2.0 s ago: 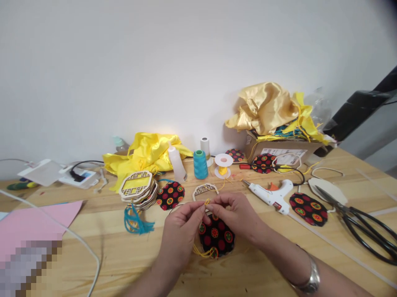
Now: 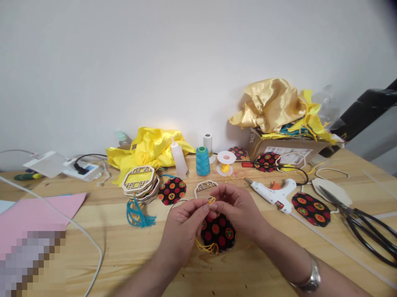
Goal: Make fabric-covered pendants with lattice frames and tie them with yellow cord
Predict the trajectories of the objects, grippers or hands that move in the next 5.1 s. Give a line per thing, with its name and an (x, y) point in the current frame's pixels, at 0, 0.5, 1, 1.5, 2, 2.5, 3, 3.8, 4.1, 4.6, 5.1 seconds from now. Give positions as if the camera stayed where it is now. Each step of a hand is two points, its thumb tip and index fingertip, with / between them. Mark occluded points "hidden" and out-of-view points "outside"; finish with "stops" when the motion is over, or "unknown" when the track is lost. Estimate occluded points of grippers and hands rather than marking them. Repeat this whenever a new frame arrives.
right hand: (210, 204)/(210, 198) (210, 206)/(210, 195) (214, 197)/(213, 195) (211, 202)/(210, 205) (215, 200)/(211, 205) (214, 203)/(210, 207) (214, 203)/(207, 205) (213, 202)/(210, 203) (213, 203)/(206, 207) (212, 204)/(208, 192) (215, 201)/(213, 204)

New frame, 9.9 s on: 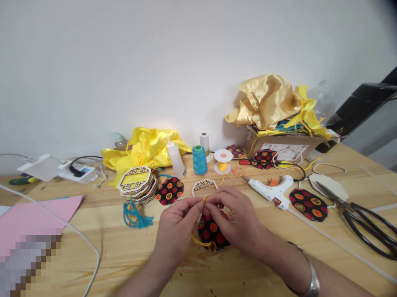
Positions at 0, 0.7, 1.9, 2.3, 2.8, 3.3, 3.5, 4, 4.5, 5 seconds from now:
left hand: (207, 202)/(207, 205) (202, 205)/(208, 204) (208, 203)/(209, 212) stops
right hand: (211, 204)/(208, 209) (211, 206)/(208, 208) (210, 200)/(207, 204) (211, 201)/(207, 204) (211, 201)/(208, 207) (210, 201)/(208, 210) (210, 202)/(209, 210) (211, 202)/(210, 212) (213, 199)/(212, 207) (212, 194)/(213, 202)

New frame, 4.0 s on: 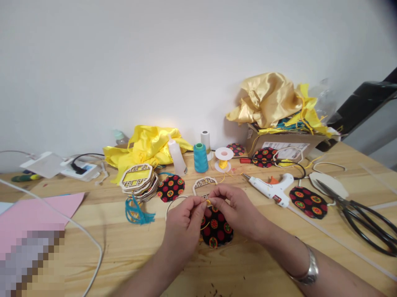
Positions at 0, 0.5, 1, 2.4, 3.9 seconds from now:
yellow cord: (208, 202) (210, 202) (208, 198) (211, 203) (206, 220)
left hand: (205, 203)/(210, 211) (206, 202)/(210, 210) (208, 201)/(209, 209) (212, 203)/(214, 217) (214, 205)/(218, 213)
right hand: (213, 199)/(211, 208) (214, 196)/(213, 204) (213, 191)/(214, 199) (212, 198)/(216, 204) (211, 198)/(215, 206)

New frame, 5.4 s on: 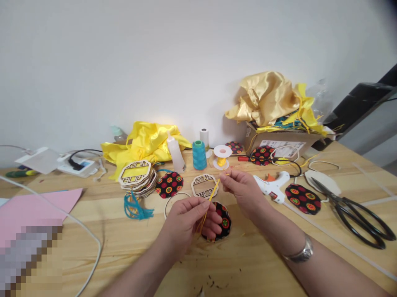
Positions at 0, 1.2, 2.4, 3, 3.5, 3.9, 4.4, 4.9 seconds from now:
yellow cord: (207, 208) (208, 214) (205, 207) (207, 210) (207, 220) (205, 223) (204, 224) (210, 218)
left hand: (213, 202)/(216, 211) (206, 197)/(217, 196) (210, 195)/(216, 202) (203, 201)/(211, 200) (211, 197)/(213, 194) (207, 193)/(208, 198) (207, 197)/(205, 202) (211, 198)/(207, 208)
right hand: (218, 174)/(222, 183) (209, 204)/(207, 206) (203, 195)/(206, 199) (211, 193)/(211, 195) (207, 200)/(210, 202) (206, 203)/(207, 207) (205, 208)/(211, 215) (207, 199)/(207, 193)

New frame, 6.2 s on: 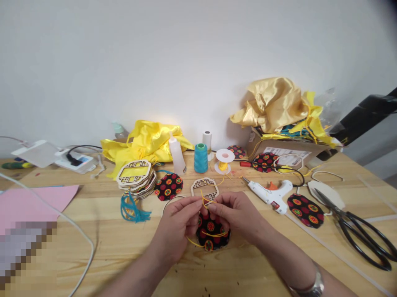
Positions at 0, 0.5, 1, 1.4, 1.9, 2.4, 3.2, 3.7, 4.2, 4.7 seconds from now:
yellow cord: (210, 233) (211, 232) (211, 234) (204, 231) (195, 221) (202, 233) (205, 236) (205, 237) (211, 220) (221, 217)
left hand: (204, 200)/(207, 207) (207, 202)/(207, 208) (210, 203)/(209, 207) (205, 198)/(207, 205) (203, 198)/(200, 201) (211, 205)/(211, 212) (214, 208)/(213, 221) (214, 208)/(212, 217) (212, 208)/(212, 212) (221, 221)/(220, 230)
right hand: (207, 205)/(211, 216) (212, 199)/(218, 209) (214, 196)/(218, 205) (217, 197)/(216, 204) (198, 241)/(200, 241) (209, 202)/(211, 208) (214, 197)/(217, 210) (213, 206)/(214, 210) (219, 196)/(220, 205) (213, 201)/(218, 208)

